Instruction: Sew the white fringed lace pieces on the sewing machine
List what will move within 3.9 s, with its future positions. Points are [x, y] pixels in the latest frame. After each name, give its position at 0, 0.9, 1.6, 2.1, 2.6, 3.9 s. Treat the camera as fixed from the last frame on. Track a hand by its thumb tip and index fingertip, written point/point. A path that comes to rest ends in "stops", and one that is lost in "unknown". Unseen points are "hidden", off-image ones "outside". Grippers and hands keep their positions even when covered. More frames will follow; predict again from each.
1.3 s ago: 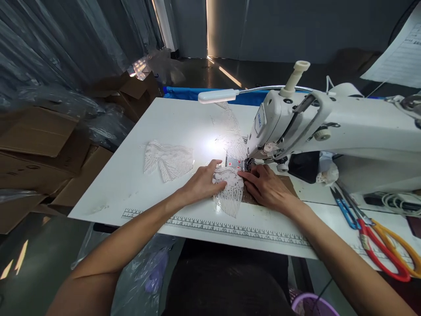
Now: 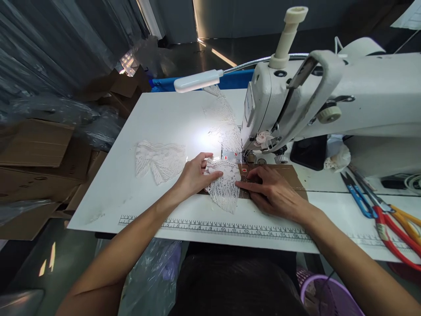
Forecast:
white fringed lace piece: [224, 183] [225, 184] [230, 188] [232, 178] [233, 177] [237, 176]
left hand: [224, 174]/[214, 158] [222, 178]/[215, 158] [237, 181]/[236, 170] [239, 175]/[241, 163] [239, 175]/[243, 163] [240, 177]/[242, 169]
right hand: [251, 193]/[236, 187] [251, 190]/[236, 187] [251, 191]/[236, 185] [253, 185]/[239, 177] [253, 183]/[240, 177] [254, 181]/[241, 171]

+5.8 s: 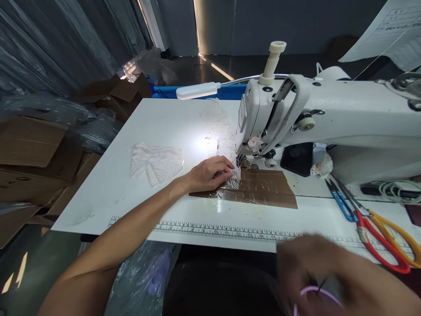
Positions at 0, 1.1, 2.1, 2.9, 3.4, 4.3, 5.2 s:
white fringed lace piece: [230, 172] [231, 166] [231, 166] [226, 158] [225, 156] [224, 150] [224, 145]
left hand: [233, 177]/[231, 179] [232, 183]/[234, 184] [233, 191]/[233, 189] [231, 192]/[235, 179] [232, 188]/[236, 172] [234, 185]/[237, 164] [207, 165]/[210, 146]
right hand: [284, 284]/[273, 277] [247, 194]/[233, 192] [249, 184]/[236, 179] [246, 179]/[236, 170] [247, 180]/[237, 171] [256, 163]/[252, 169] unknown

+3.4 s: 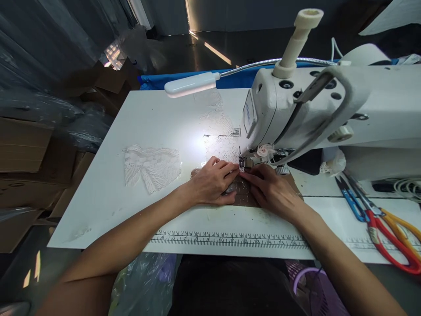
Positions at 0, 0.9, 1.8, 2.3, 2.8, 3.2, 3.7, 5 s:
white fringed lace piece: [228, 158] [226, 152] [226, 143] stops
white fringed lace piece: [152, 167] [152, 167] [152, 167] [158, 163] [175, 161] [248, 233] [247, 184] [225, 187]
left hand: [237, 193]/[240, 174] [238, 190]/[241, 165] [209, 170]/[210, 148] [170, 178]/[162, 177] [151, 175]/[159, 180] [254, 253]/[241, 200] [221, 181]/[225, 168] [226, 187]/[219, 171]
right hand: [253, 184]/[240, 174] [262, 166]/[257, 171] unknown

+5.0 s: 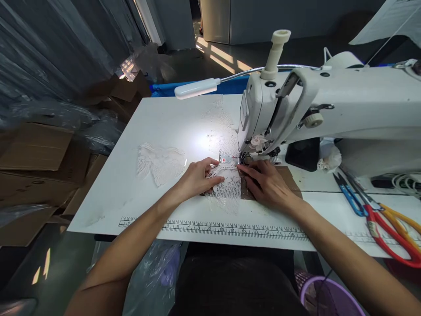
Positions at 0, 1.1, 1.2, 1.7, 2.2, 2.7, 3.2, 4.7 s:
white fringed lace piece: [226, 184] [223, 183] [223, 182] [223, 184] [229, 189] [231, 180] [231, 178] [234, 166]
left hand: [226, 180]/[220, 166] [224, 179]/[216, 162] [223, 178]/[216, 163] [219, 175]/[216, 163] [233, 183]/[238, 178] [237, 175]/[241, 166] [238, 177]/[239, 163] [239, 168]/[237, 159]
right hand: [248, 179]/[238, 168] [250, 192]/[235, 187] [250, 193]/[235, 187] [249, 194]/[234, 186] [248, 194]/[235, 186] [250, 186]/[238, 177] [249, 184]/[238, 176] [249, 178]/[239, 168]

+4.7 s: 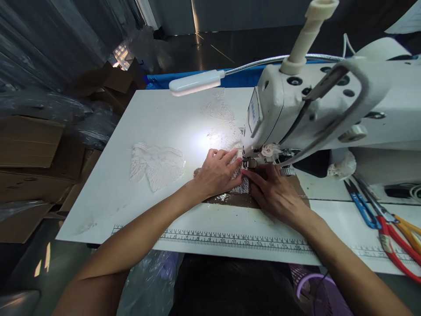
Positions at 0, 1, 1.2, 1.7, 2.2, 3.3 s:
white fringed lace piece: [237, 172] [235, 176] [236, 176] [237, 176] [236, 168] [232, 159]
left hand: [243, 173]/[241, 163] [242, 188]/[242, 190] [242, 188]/[244, 187] [241, 180]/[244, 180] [243, 189]/[242, 189] [237, 201]/[242, 188]
right hand: [253, 185]/[243, 173] [249, 195]/[246, 185] [250, 190]/[245, 189] [255, 193]/[242, 185] [260, 182]/[247, 171] [258, 184]/[244, 176]

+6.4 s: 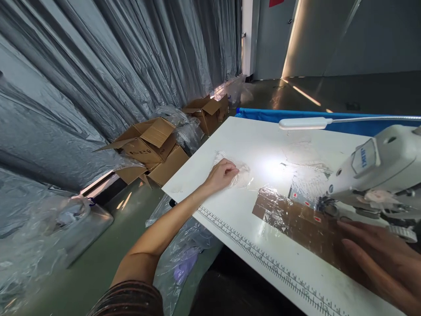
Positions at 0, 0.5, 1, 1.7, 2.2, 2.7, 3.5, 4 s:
white fringed lace piece: [308, 182] [308, 182] [308, 182] [311, 174] stops
white fringed lace piece: [237, 174] [327, 296] [325, 235] [319, 235] [316, 230] [319, 233] [294, 218] [292, 215]
left hand: [237, 171]/[236, 177] [321, 307]/[339, 312] [292, 212]/[295, 214] [313, 196]/[321, 194] [303, 215]/[294, 208] [291, 202]/[289, 202] [293, 205]/[292, 191] [292, 204]/[289, 190]
right hand: [349, 253]/[334, 227] [328, 277]/[306, 264] [358, 233]/[361, 253] [364, 243]/[359, 242] [343, 233]/[339, 229] [355, 238]/[348, 231] [321, 231]/[308, 214] [326, 227]/[313, 208]

